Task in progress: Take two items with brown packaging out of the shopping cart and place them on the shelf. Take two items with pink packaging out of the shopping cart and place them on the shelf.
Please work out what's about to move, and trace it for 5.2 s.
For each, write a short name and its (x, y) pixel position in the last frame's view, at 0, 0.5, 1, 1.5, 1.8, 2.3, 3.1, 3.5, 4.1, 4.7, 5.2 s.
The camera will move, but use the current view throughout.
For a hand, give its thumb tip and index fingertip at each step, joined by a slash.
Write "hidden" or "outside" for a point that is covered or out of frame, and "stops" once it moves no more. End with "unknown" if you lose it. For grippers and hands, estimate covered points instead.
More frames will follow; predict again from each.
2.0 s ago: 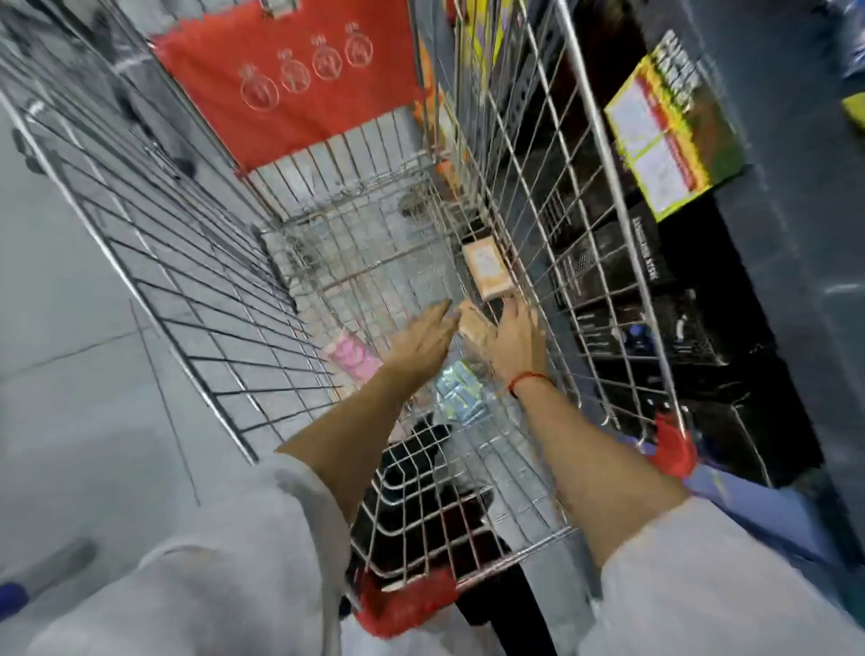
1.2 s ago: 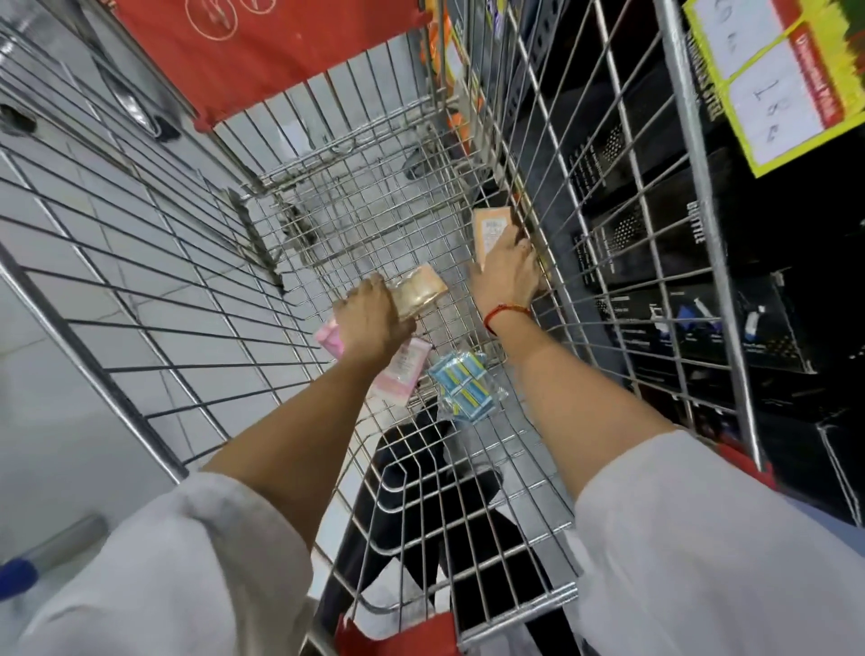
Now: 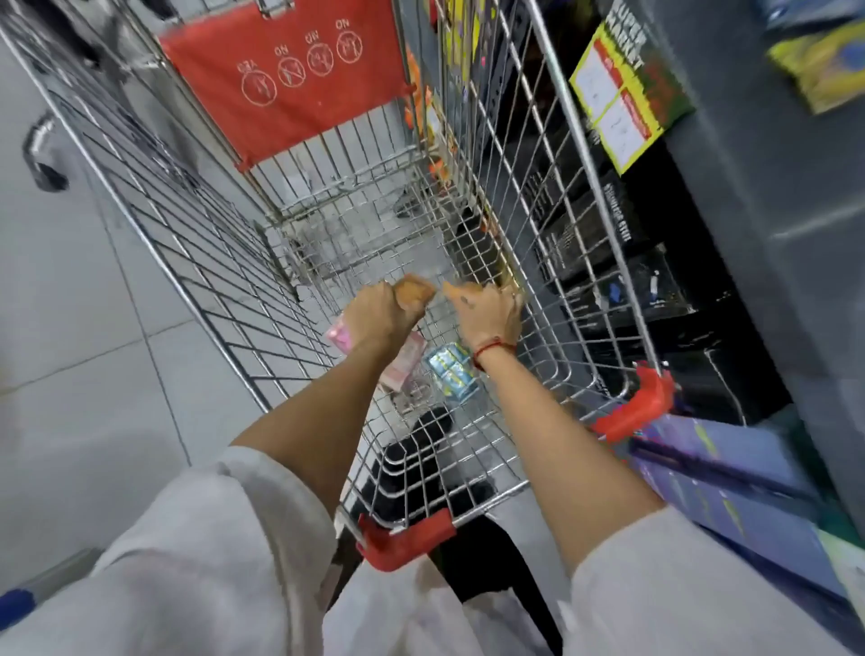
brown-orange small box: (414, 291) (634, 261) outside outside outside outside outside stops
brown-orange small box: (464, 291) (824, 349) outside outside outside outside outside stops
pink small box: (338, 334) (338, 334) (338, 334) (338, 334) (338, 334) (338, 334) (338, 334) hidden hidden (368, 346) (399, 299)
pink small box: (403, 363) (403, 363) (403, 363) (403, 363) (403, 363) (403, 363) (403, 363) (403, 363) (403, 363) (401, 360) (435, 309)
left hand: (434, 290)/(399, 318) (603, 266)/(532, 246) outside outside outside outside outside (404, 296)/(399, 277) (354, 327)/(360, 321) (352, 352)/(352, 315) (416, 310)/(379, 320)
right hand: (454, 282)/(479, 298) (749, 378)/(848, 313) outside outside outside outside outside (477, 301)/(469, 282) (438, 356)/(436, 376) (418, 365)/(413, 326) (431, 297)/(431, 315)

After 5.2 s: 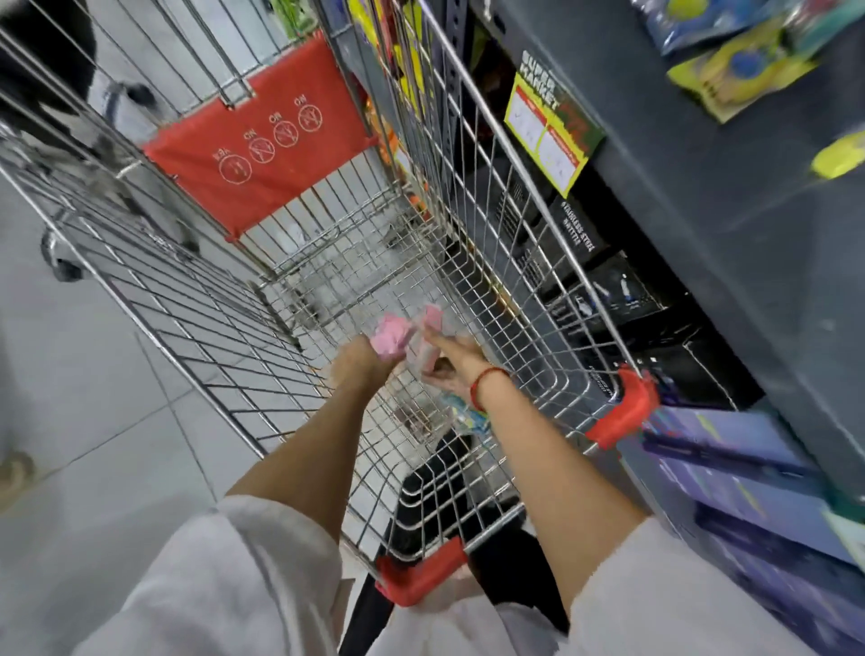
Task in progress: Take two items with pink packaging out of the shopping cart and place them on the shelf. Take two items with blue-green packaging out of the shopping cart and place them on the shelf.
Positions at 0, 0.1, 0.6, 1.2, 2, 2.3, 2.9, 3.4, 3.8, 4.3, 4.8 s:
pink small box: (392, 335) (388, 320) (496, 286) outside outside outside stops
pink small box: (426, 339) (431, 331) (601, 271) outside outside outside stops
blue-green striped packet: hidden hidden hidden hidden hidden hidden hidden hidden hidden (438, 387) (434, 365)
blue-green striped packet: (468, 414) (468, 414) (468, 414) (468, 414) (468, 414) (468, 414) (468, 414) (468, 414) (468, 395) (455, 369) (497, 366)
left hand: (409, 343)/(377, 357) (408, 326)/(388, 348) (523, 312)/(474, 305) outside outside outside (572, 171)/(571, 79) (427, 366)/(416, 348) (461, 422)/(464, 423) (437, 391)/(437, 392) (419, 380)/(416, 380)
right hand: (419, 331)/(424, 345) (421, 335)/(421, 346) (597, 313)/(597, 316) outside outside outside (613, 242)/(626, 181) (493, 377)/(490, 366) (466, 408)/(481, 387) (458, 378)/(464, 369) (502, 363)/(508, 347)

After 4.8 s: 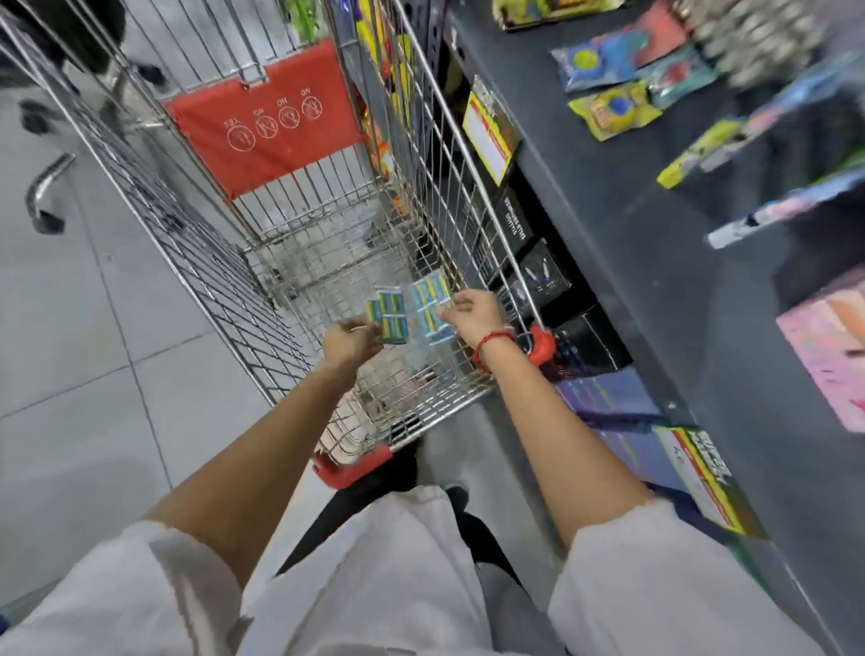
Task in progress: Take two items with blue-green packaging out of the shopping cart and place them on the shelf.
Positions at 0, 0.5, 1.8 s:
blue-green striped packet: (388, 317) (631, 300) outside
blue-green striped packet: (434, 307) (725, 328) outside
left hand: (375, 329)/(372, 325) (605, 320)/(611, 316) outside
right hand: (441, 312)/(449, 304) (723, 349)/(725, 334) outside

